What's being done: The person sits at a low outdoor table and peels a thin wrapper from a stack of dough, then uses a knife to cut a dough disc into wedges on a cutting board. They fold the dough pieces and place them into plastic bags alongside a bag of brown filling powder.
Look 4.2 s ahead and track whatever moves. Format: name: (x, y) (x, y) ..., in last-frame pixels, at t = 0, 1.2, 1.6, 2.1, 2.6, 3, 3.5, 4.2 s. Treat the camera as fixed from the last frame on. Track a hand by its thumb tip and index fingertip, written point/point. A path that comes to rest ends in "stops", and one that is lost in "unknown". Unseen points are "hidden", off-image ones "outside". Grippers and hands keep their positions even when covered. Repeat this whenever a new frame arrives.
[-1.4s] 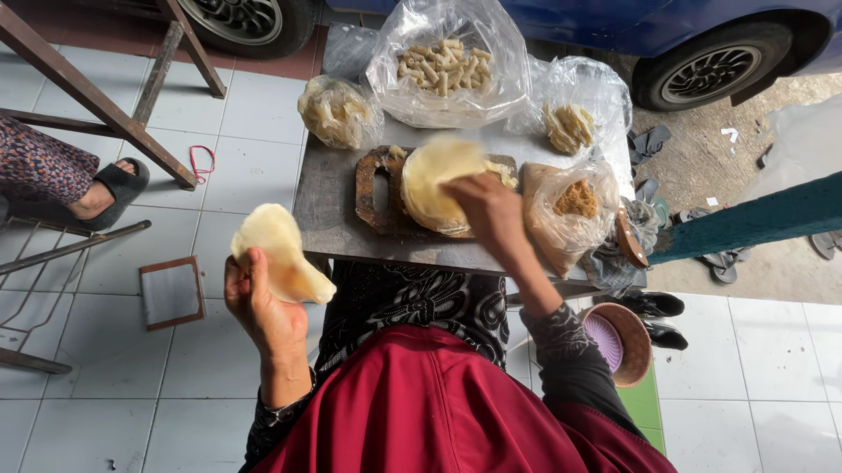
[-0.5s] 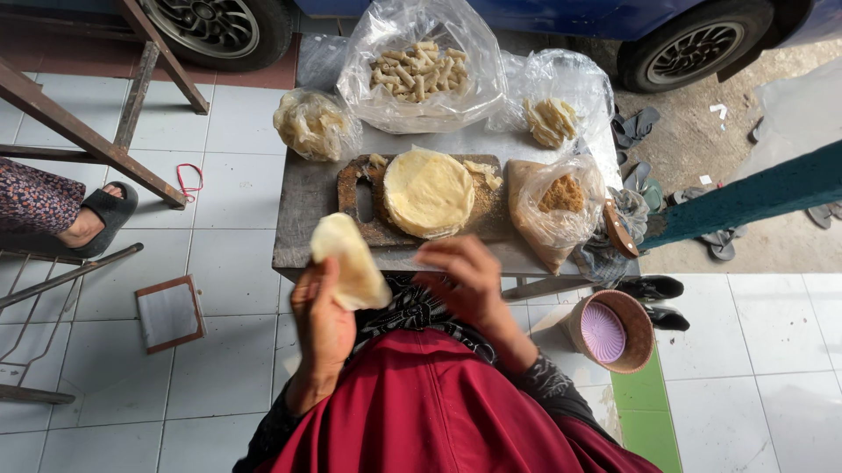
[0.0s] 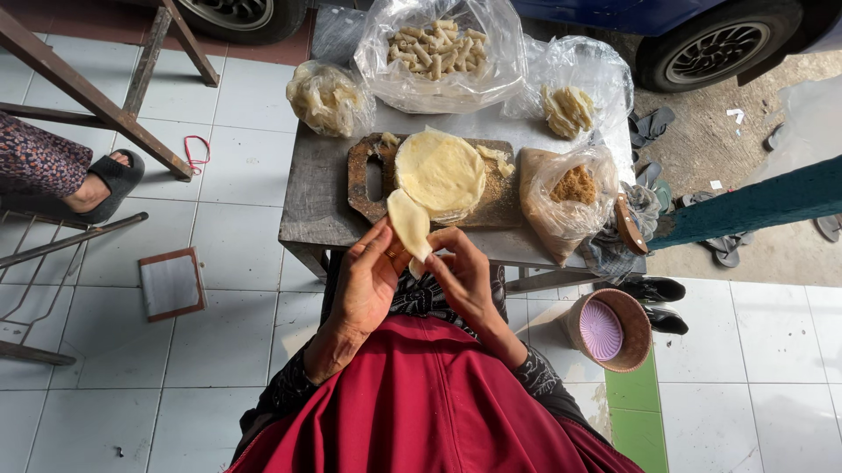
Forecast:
thin dough wrapper: (410, 227) (436, 257) (439, 254) (438, 258) (436, 271) (442, 262) (439, 271) (451, 274)
left hand: (383, 232)/(401, 208) (434, 257)/(442, 248) (431, 254)/(430, 248) (428, 256)/(430, 249) (430, 256)/(428, 255) (445, 273)/(440, 267) (441, 275)/(428, 242) (439, 278)/(435, 262)
right hand: (426, 258)/(427, 246) (447, 252)/(434, 255) (443, 256)/(433, 254) (461, 258)/(447, 253) (453, 264)/(445, 262) (453, 269)/(459, 247) (453, 272)/(456, 266) (467, 265)/(468, 261)

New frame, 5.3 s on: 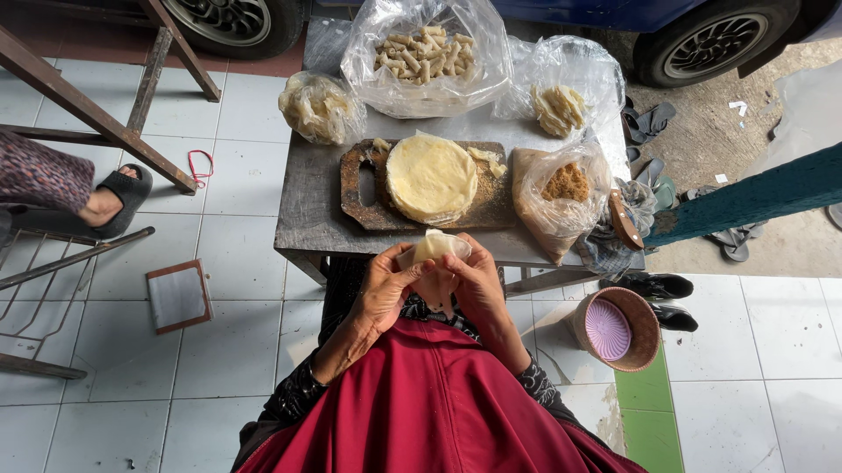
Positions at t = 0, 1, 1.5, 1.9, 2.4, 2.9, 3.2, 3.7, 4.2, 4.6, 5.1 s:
thin dough wrapper: (437, 258) (393, 248) (286, 241) (291, 238) (356, 204) (429, 215) (447, 192) (436, 182) (434, 182) (435, 175) (436, 166)
thin dough wrapper: hidden (465, 259) (537, 176) (417, 164) (427, 162) (427, 162) hidden hidden hidden hidden hidden
left hand: (425, 266)/(424, 252) (353, 238)/(360, 237) (249, 234)/(259, 224) (255, 228)/(270, 216) (325, 196)/(339, 185) (411, 192)/(425, 191) (419, 191)/(426, 166) (409, 173)/(400, 142) (413, 181)/(403, 143) (390, 214)/(413, 205) (378, 188)/(386, 177)
right hand: (452, 254)/(451, 244) (505, 239)/(474, 232) (546, 172)/(550, 161) (432, 194)/(422, 179) (432, 199)/(431, 180) (469, 199)/(457, 193) (490, 181)/(485, 174) (459, 161)/(462, 156) (453, 166)/(471, 146) (467, 226)/(451, 211) (446, 221)/(440, 192)

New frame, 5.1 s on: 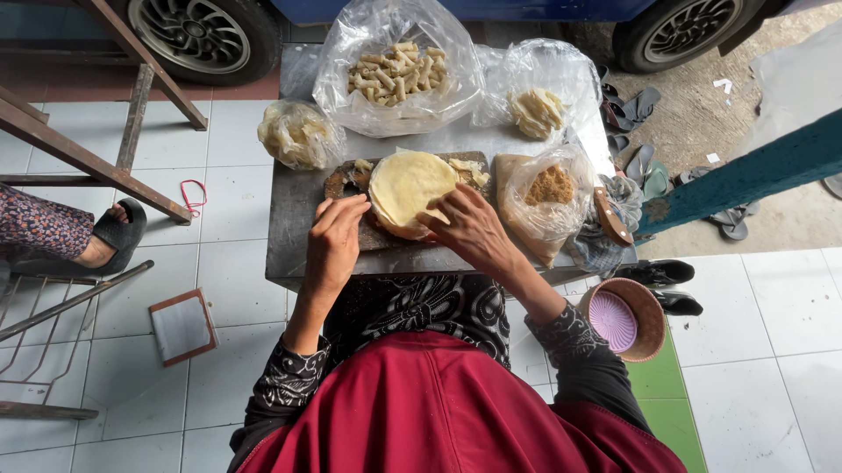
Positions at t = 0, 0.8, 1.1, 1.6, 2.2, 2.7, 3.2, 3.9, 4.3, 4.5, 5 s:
stack of round dough wrappers: (413, 194) (401, 177) (391, 193) (387, 183) (406, 212) (405, 209) (472, 197) (476, 228) (406, 225) (443, 203) (421, 218)
left hand: (359, 216)/(365, 205) (367, 202)/(380, 193) (382, 194)/(351, 179) (360, 201)/(337, 135) (303, 237)/(285, 204) (346, 253)/(342, 221) (327, 244)/(321, 202) (290, 257)/(288, 236) (346, 242)/(343, 222) (342, 250)/(338, 229) (329, 215)/(409, 210)
right hand: (428, 240)/(419, 214) (426, 199)/(421, 179) (403, 229)/(403, 208) (464, 168)/(392, 161) (408, 218)/(393, 160) (400, 223)/(394, 159) (451, 213)/(453, 154) (475, 230)/(444, 197) (416, 211)/(394, 170) (436, 211)/(420, 151) (425, 206)/(405, 173)

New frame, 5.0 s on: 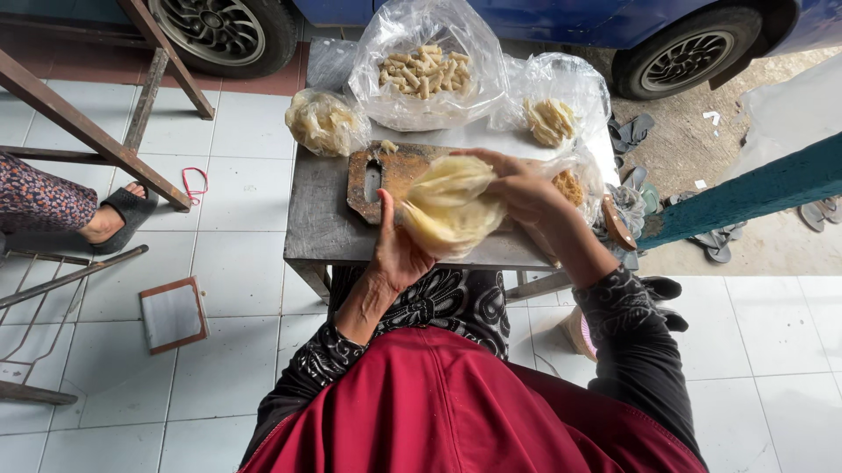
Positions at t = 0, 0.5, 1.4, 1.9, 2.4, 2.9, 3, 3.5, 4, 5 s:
stack of round dough wrappers: (450, 206) (436, 228) (426, 194) stops
knife with wooden handle: (616, 221) (616, 221) (616, 221) (616, 221) (616, 221) (616, 221) (616, 221) (623, 172) (648, 199) (441, 191)
left hand: (376, 189)/(447, 193) (423, 230)/(424, 216) (408, 189)/(391, 168) (409, 214)/(417, 204) (411, 222)/(417, 213) (431, 231)/(437, 209) (434, 231)/(439, 210) (439, 236)/(443, 217) (432, 230)/(434, 211) (418, 223)/(414, 202)
right hand: (470, 187)/(449, 156) (457, 203)/(444, 178) (445, 191)/(454, 148) (455, 224)/(442, 212) (463, 226)/(450, 211) (672, 203)/(689, 193) (640, 205)/(654, 190) (664, 194)/(664, 172) (672, 233)/(688, 220) (468, 223)/(473, 189)

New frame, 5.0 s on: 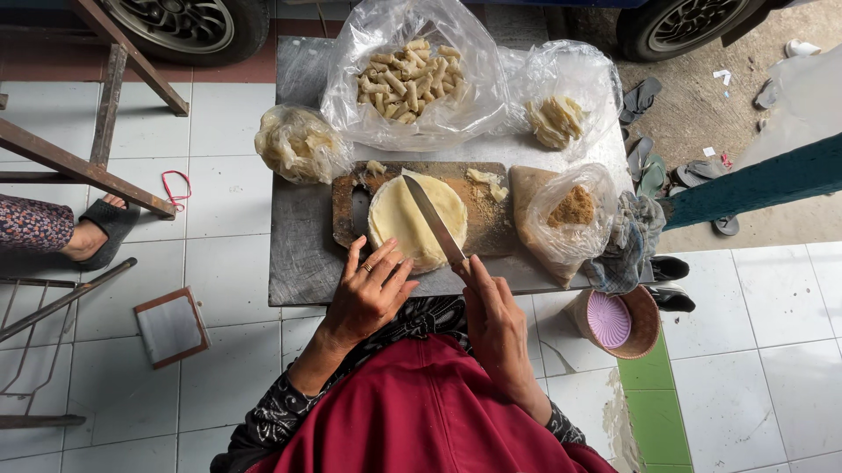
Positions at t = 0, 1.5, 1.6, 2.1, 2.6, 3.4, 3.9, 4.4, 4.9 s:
left hand: (414, 284)/(408, 262) (384, 230)/(438, 192) (380, 228)/(437, 192) (376, 233)/(438, 193) (375, 236)/(437, 196) (379, 216)/(441, 186) (403, 217)/(418, 179) (389, 215)/(369, 207) (400, 218)/(386, 204)
right hand: (470, 291)/(475, 256) (457, 292)/(457, 253) (457, 291)/(458, 251) (462, 288)/(468, 248) (451, 299)/(458, 259) (451, 303)/(457, 267) (454, 302)/(460, 265) (460, 301)/(462, 267) (472, 304)/(474, 270)

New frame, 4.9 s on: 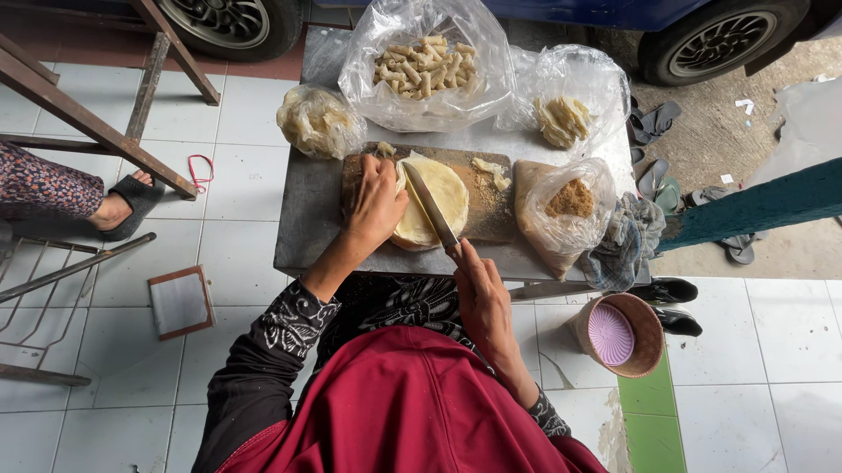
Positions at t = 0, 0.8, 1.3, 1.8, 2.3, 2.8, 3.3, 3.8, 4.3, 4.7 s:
knife with wooden handle: (433, 212) (463, 212) (447, 218) (420, 190) (414, 194) (422, 206) (429, 211) (423, 210) (424, 214) (428, 222)
left hand: (401, 191)/(389, 177) (382, 198)/(397, 161) (403, 247)/(417, 226) (401, 243)/(407, 224) (392, 246)/(403, 229) (391, 197)/(418, 167) (376, 211)/(432, 193) (376, 211)/(430, 191) (377, 209)/(431, 191) (379, 210)/(427, 197)
right hand: (461, 272)/(465, 238) (485, 282)/(495, 248) (470, 282)/(478, 251) (442, 255)/(448, 220) (433, 262)/(436, 227) (440, 265)/(444, 229) (441, 266)/(449, 229) (439, 267)/(445, 229) (437, 268)/(445, 228) (445, 278)/(450, 238)

